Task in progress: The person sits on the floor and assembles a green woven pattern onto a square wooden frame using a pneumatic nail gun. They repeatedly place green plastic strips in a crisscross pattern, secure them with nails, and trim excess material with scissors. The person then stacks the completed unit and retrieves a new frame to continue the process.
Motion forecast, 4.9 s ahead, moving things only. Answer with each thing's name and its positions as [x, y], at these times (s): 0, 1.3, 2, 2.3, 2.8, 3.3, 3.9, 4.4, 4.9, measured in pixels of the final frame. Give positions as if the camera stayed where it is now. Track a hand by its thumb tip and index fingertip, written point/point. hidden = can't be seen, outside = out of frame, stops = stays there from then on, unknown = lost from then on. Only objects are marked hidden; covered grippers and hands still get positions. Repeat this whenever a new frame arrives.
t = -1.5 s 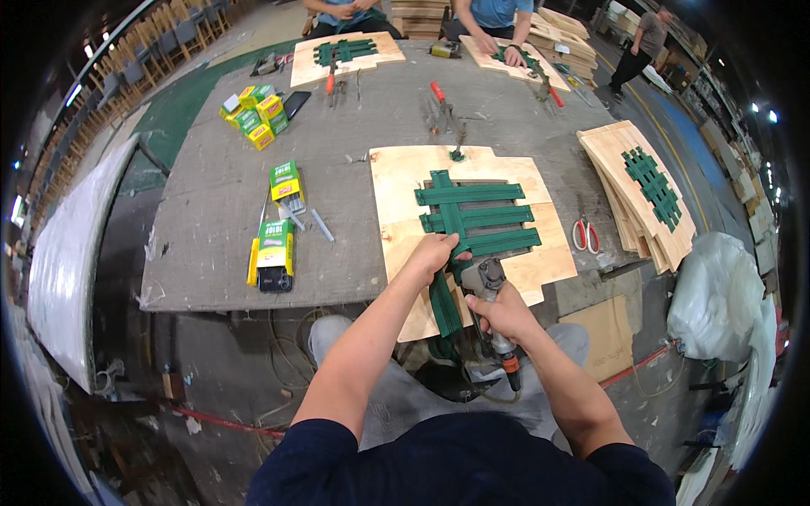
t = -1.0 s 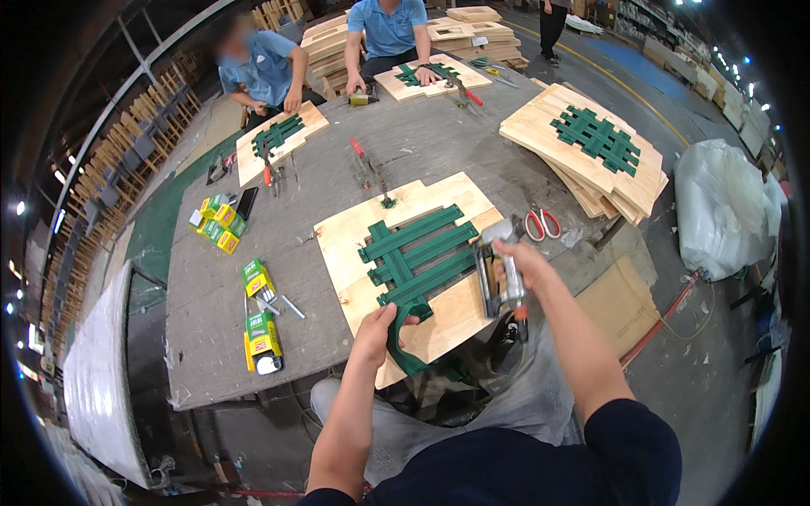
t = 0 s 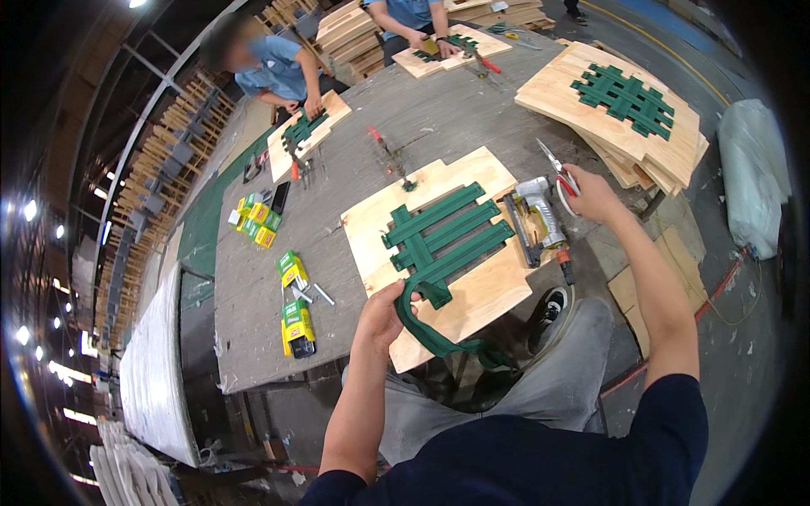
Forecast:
red-handled scissors: [562, 175] [519, 240] [588, 208] [594, 203] stops
long green webbing strip: [418, 326] [413, 345] [408, 346] [434, 369] [508, 282] [484, 258] [476, 245] [477, 232] [466, 203]
left hand: [403, 277]/[414, 280] [409, 338]/[419, 330] [410, 351]/[416, 343] [429, 368]/[436, 358] [476, 240]/[475, 234] [483, 245]/[477, 243] [465, 219]/[464, 222] [459, 207]/[458, 200] [455, 193]/[452, 194]
right hand: [565, 195]/[568, 177] [513, 254]/[523, 228] [583, 217]/[589, 198] [521, 314]/[520, 303] [527, 324]/[530, 320] [485, 270]/[483, 262] [484, 246]/[473, 256] [487, 273]/[488, 262] [478, 184]/[461, 194]

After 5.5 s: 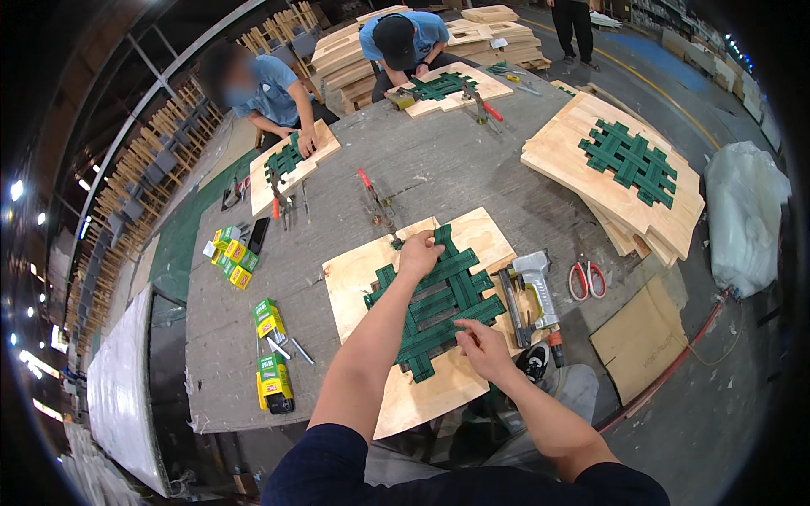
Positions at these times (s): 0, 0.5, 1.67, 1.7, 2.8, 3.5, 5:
pneumatic staple gun: [532, 297] [532, 297] [532, 297] [532, 297] [510, 269] [463, 259] [481, 254]
long green webbing strip: [463, 293] [477, 323] [478, 318] [477, 319] [479, 320] [486, 329] [492, 344]
left hand: [438, 243]/[431, 233] [434, 251]/[431, 252] [438, 257]/[432, 244] [439, 259]/[433, 244] [442, 265]/[436, 250] [445, 266]/[438, 250] [511, 411]/[497, 386]
right hand: [458, 335]/[457, 324] [476, 300]/[473, 298] [447, 240]/[447, 237] [445, 240]/[445, 236] [491, 240]/[499, 242] [439, 244]/[449, 243] [462, 235]/[472, 238]

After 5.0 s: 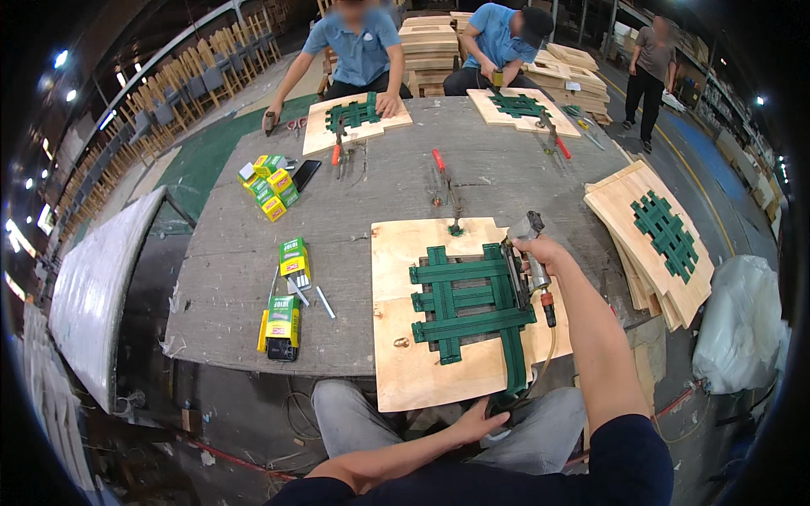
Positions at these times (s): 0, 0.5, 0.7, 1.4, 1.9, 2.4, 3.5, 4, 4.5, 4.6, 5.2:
pneumatic staple gun: [530, 263] [533, 267] [538, 262] [538, 262] [538, 262] [538, 262] [538, 262] [544, 268] [555, 363] [545, 369] [530, 371]
long green webbing strip: [513, 348] [512, 363] [524, 384] [511, 356] [515, 373] [514, 387] [511, 359] [519, 360] [523, 355] stops
left hand: [514, 415]/[502, 390] [530, 424]/[532, 422] [538, 459]/[539, 461] [500, 428]/[490, 422] [500, 381]/[528, 354] [500, 382]/[528, 364] [520, 385]/[521, 371] [526, 378]/[525, 361] [538, 372]/[535, 358] stops
right hand: [519, 240]/[524, 246] [531, 246]/[547, 249] [555, 261]/[562, 269] [513, 366]/[505, 378] [513, 386]/[504, 397] [512, 398]/[505, 410] [513, 402]/[515, 404] [543, 263]/[555, 259] [544, 341]/[549, 338] [535, 352]/[538, 349] [517, 363]/[525, 358]

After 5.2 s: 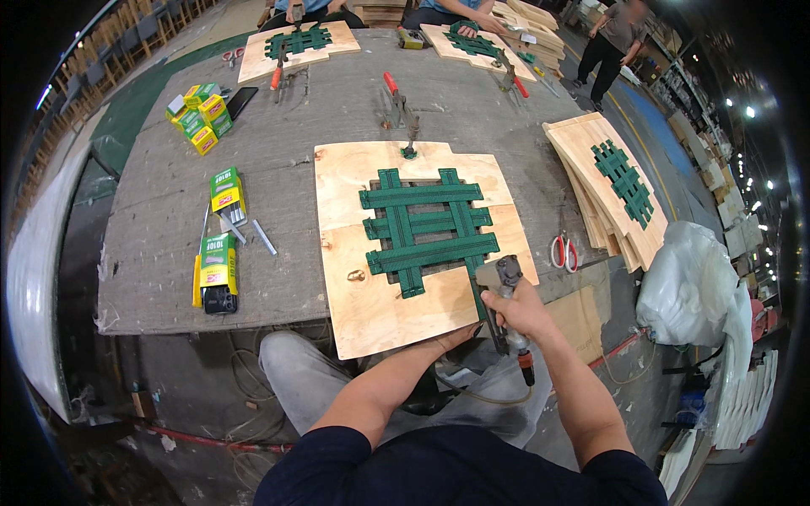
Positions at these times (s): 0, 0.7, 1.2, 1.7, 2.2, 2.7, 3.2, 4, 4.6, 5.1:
pneumatic staple gun: [504, 301] [527, 310] [513, 293] [510, 294] [529, 243] [526, 230] stops
red-handled scissors: [563, 247] [563, 247] [563, 247] [563, 247] [563, 247] [554, 246] [557, 264] [495, 275] [571, 236] [560, 233]
long green webbing strip: [477, 286] [453, 323] [446, 308] [447, 304] [467, 301] [458, 303] [453, 304] [452, 305] [452, 308] [445, 281]
left hand: [499, 309]/[494, 297] [475, 255]/[479, 268] [468, 225]/[476, 240] [465, 223]/[475, 237] [472, 288]/[477, 297] [464, 270]/[472, 278] [463, 229]/[466, 245] [464, 237]/[468, 251] [437, 268]/[438, 250] [441, 212]/[442, 207]
right hand: [485, 294]/[491, 290] [511, 291]/[511, 287] [492, 282]/[497, 275] [490, 279]/[494, 278] [524, 210]/[521, 221] [551, 237]/[563, 230] [554, 272]/[556, 249] [506, 290]/[505, 266] [572, 239]/[580, 227] [447, 325]/[447, 327]

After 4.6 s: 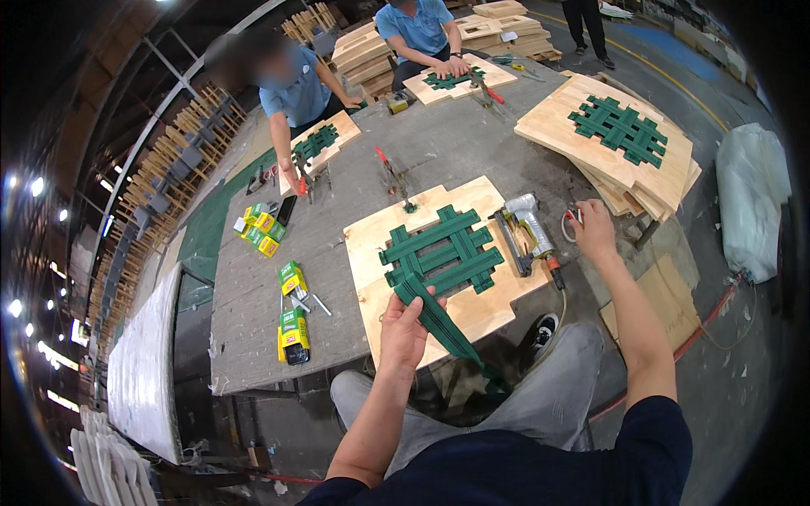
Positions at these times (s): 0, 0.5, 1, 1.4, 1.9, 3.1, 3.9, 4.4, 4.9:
long green webbing strip: [442, 326] [445, 306] [445, 281] [423, 271] [440, 278] [451, 295] [456, 295] stops
left hand: [416, 298]/[416, 284] [419, 253]/[421, 249] [435, 265]/[431, 263] [424, 253]/[421, 253] [406, 229]/[408, 234] [416, 237]/[413, 230] [419, 242]/[416, 230] unknown
right hand: [566, 222]/[570, 205] [463, 343]/[467, 344] [452, 303]/[451, 292] [445, 252]/[429, 261] [440, 282]/[441, 280] [428, 239]/[427, 231] [426, 224]/[425, 222] [481, 201]/[485, 198] [520, 230]/[529, 221]

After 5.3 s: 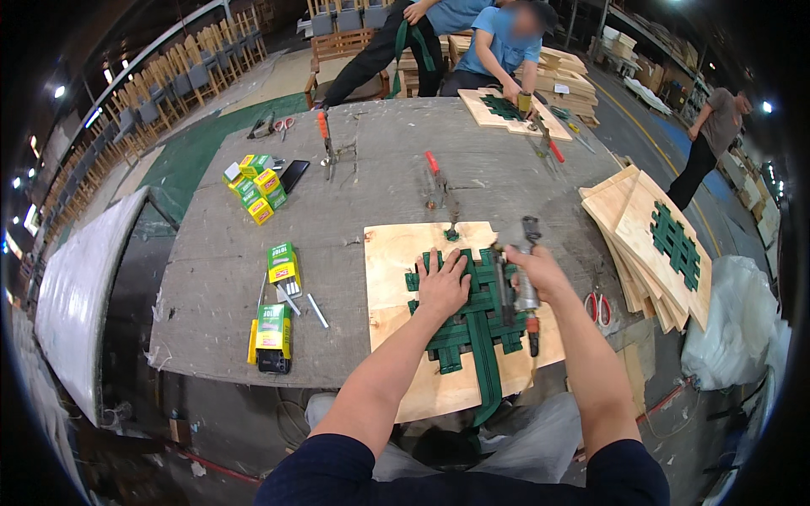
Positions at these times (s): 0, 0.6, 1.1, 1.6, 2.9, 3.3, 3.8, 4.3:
pneumatic staple gun: [521, 281] [480, 267] [476, 271] [481, 269] [543, 289] stops
long green webbing strip: [483, 348] [483, 345] [484, 347] [482, 361] [487, 387] [486, 386] [481, 385] [483, 395]
left hand: [468, 276]/[463, 254] [463, 276]/[459, 260] [457, 280]/[457, 269] [489, 425]/[498, 414] [499, 461]/[483, 471] [485, 473]/[469, 472] [469, 396]/[493, 365] [469, 396]/[496, 379]
right hand: [506, 247]/[510, 251] [465, 250]/[471, 250] [460, 255]/[464, 255] [464, 253]/[472, 252] [543, 277]/[548, 288] [483, 373]/[473, 383] [481, 396]/[479, 403] [487, 412]/[485, 419]

